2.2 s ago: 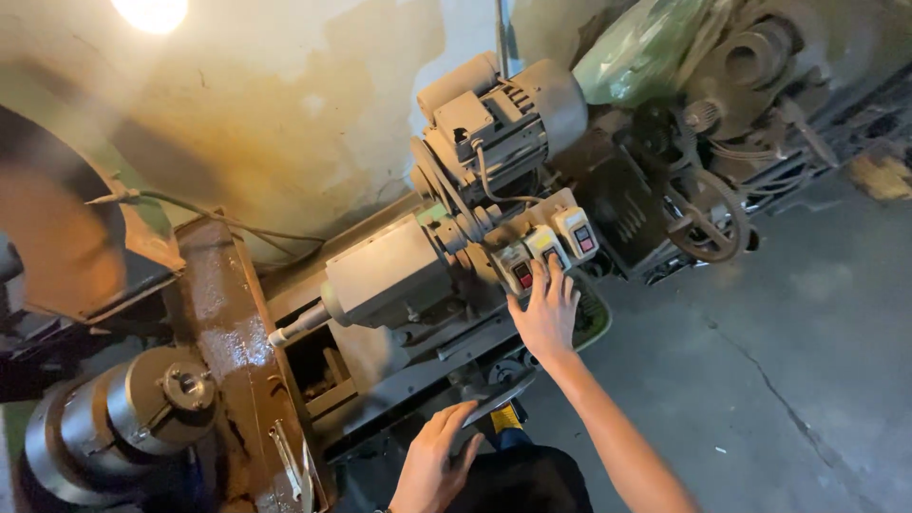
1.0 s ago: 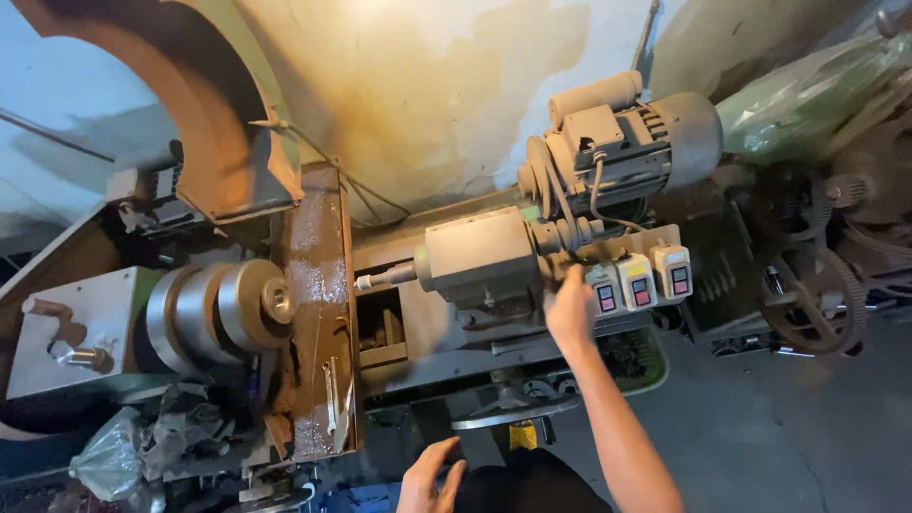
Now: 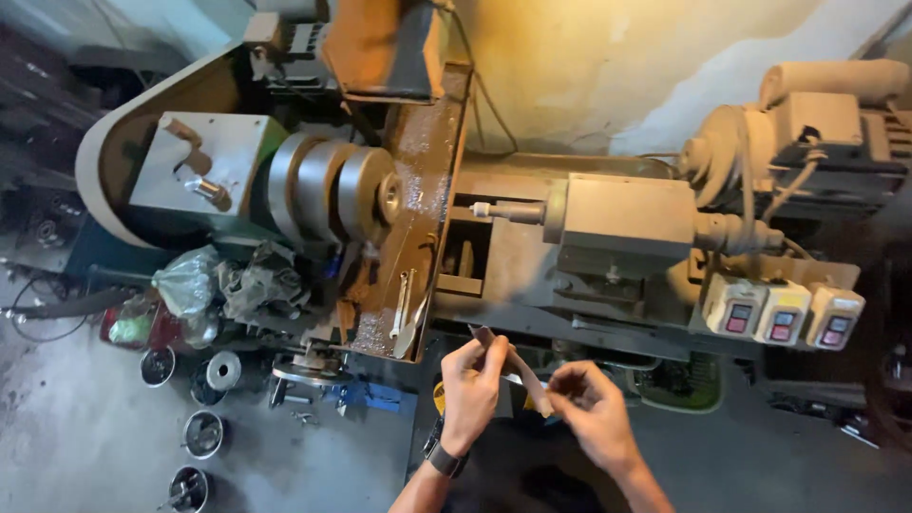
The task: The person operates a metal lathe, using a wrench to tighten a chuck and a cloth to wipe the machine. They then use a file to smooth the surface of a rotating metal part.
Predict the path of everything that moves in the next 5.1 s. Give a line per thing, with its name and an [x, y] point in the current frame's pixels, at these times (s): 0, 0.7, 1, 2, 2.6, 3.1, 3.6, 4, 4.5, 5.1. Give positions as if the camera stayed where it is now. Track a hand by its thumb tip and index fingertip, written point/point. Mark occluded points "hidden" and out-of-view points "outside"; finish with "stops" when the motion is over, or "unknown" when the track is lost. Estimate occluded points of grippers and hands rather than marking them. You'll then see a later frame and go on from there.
strip of brown sandpaper: [519, 368] [492, 361] [467, 343] [453, 243] [419, 221] [417, 221] [440, 245] stops
left hand: [505, 343]/[513, 357] [465, 404]/[460, 376] [390, 368]/[390, 351] [254, 167]/[212, 143] stops
right hand: [548, 402]/[551, 389] [504, 322]/[499, 317] [465, 303]/[460, 297] [444, 227]/[436, 225] [426, 233]/[418, 212] [427, 236]/[414, 214] [421, 237]/[405, 216] stops

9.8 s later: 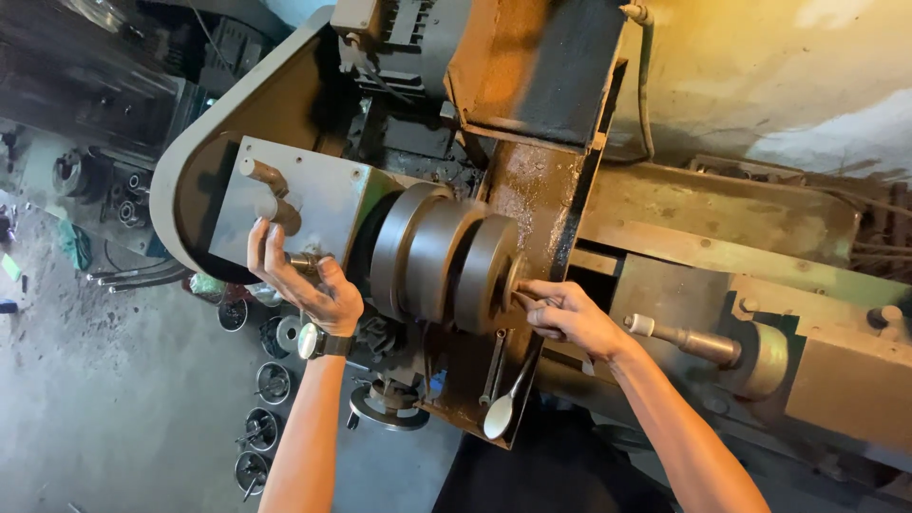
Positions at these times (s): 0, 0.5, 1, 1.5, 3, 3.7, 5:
strip of brown sandpaper: [549, 321] [549, 320] [549, 317] [548, 317] [548, 313] [547, 314] [610, 440]
left hand: [327, 256]/[275, 224] [327, 258]/[275, 226] [329, 257]/[278, 227] [328, 256]/[278, 225] [330, 256]/[282, 224] [328, 255]/[281, 225] [334, 384]/[290, 377]
right hand: [528, 316]/[505, 288] [528, 316]/[505, 285] [530, 315]/[507, 292] [529, 314]/[507, 286] [529, 314]/[505, 287] [529, 315]/[505, 285] [595, 400]/[586, 370]

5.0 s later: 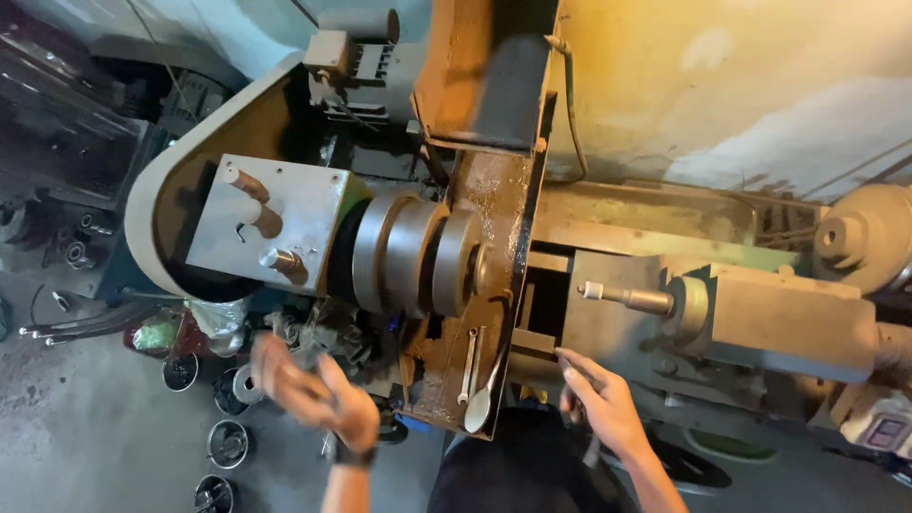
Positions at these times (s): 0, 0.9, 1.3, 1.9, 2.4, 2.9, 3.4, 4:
strip of brown sandpaper: [581, 406] [546, 416] [529, 327] [513, 294] [501, 282] [501, 289] [512, 303] [515, 304]
left hand: [328, 355]/[288, 345] [459, 402]/[456, 383] [313, 282]/[264, 270] [307, 241]/[257, 225] [303, 243]/[258, 227] [306, 243]/[259, 227] stops
right hand: [564, 370]/[554, 348] [527, 375]/[510, 370] [525, 312]/[510, 311] [511, 282]/[500, 281] [503, 282]/[496, 269] [505, 303]/[482, 273] [500, 302]/[474, 274] [499, 300]/[473, 277]

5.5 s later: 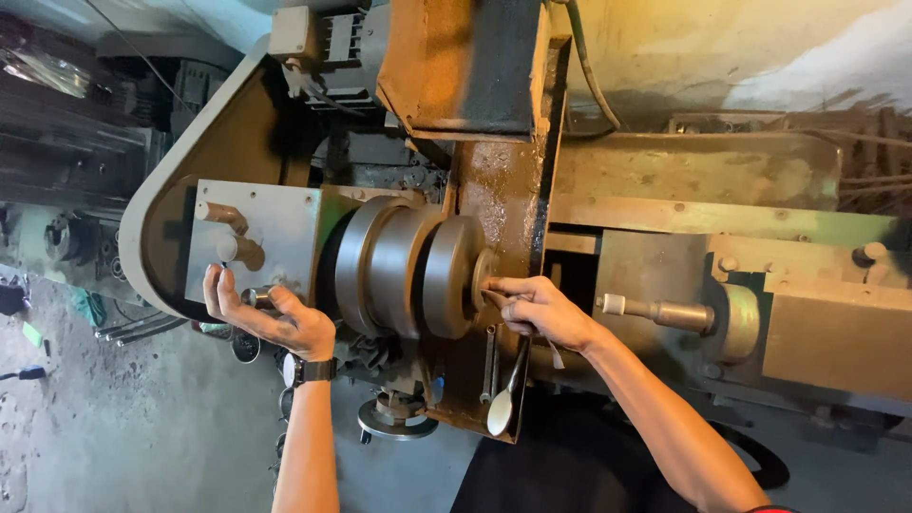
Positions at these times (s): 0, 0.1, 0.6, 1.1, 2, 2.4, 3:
strip of brown sandpaper: [524, 315] [524, 315] [524, 313] [523, 313] [494, 303] [675, 382] hidden
left hand: [274, 284]/[225, 271] [275, 284]/[225, 271] [274, 284]/[227, 270] [271, 283]/[226, 270] [259, 299]/[209, 286] [456, 428]/[453, 406] [562, 431]/[569, 413]
right hand: [508, 312]/[477, 287] [508, 312]/[477, 288] [505, 313]/[474, 284] [502, 312]/[473, 283] [502, 333]/[481, 292] [688, 396]/[687, 386] outside

